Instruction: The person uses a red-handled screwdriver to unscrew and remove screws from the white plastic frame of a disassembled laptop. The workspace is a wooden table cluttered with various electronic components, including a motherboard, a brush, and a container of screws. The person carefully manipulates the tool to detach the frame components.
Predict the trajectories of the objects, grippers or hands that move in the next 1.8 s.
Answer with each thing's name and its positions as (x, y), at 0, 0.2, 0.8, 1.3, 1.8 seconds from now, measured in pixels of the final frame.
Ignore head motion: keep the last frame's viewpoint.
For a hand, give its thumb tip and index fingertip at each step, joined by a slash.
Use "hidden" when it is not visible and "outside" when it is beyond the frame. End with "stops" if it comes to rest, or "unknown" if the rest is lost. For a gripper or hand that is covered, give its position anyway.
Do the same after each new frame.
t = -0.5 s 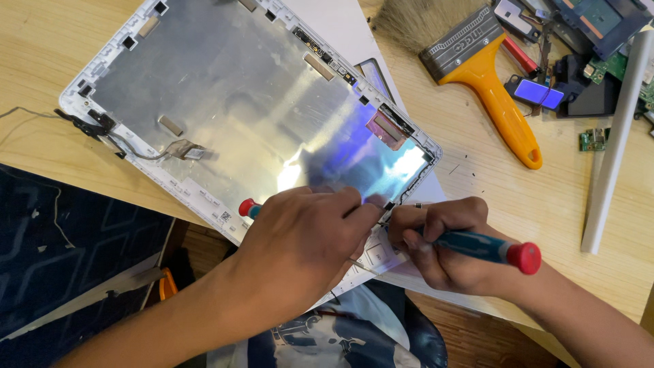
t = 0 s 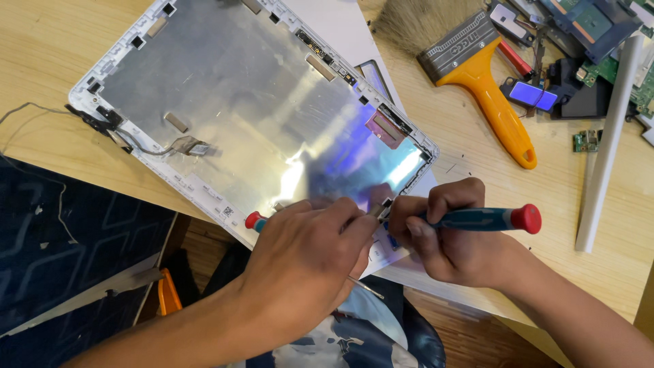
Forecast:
teal screwdriver with red cap: (465, 220) (469, 212) (469, 200) (456, 150) (434, 133)
teal screwdriver with red cap: (261, 225) (259, 231) (259, 239) (257, 234) (255, 233)
left hand: (365, 235)/(364, 232) (371, 245)/(367, 235) (371, 242)/(368, 235) (373, 235)/(366, 218) (367, 230)/(362, 222)
right hand: (415, 225)/(445, 217) (420, 221)/(446, 215) (422, 217)/(443, 210) (424, 172)/(428, 162) (414, 155)/(425, 135)

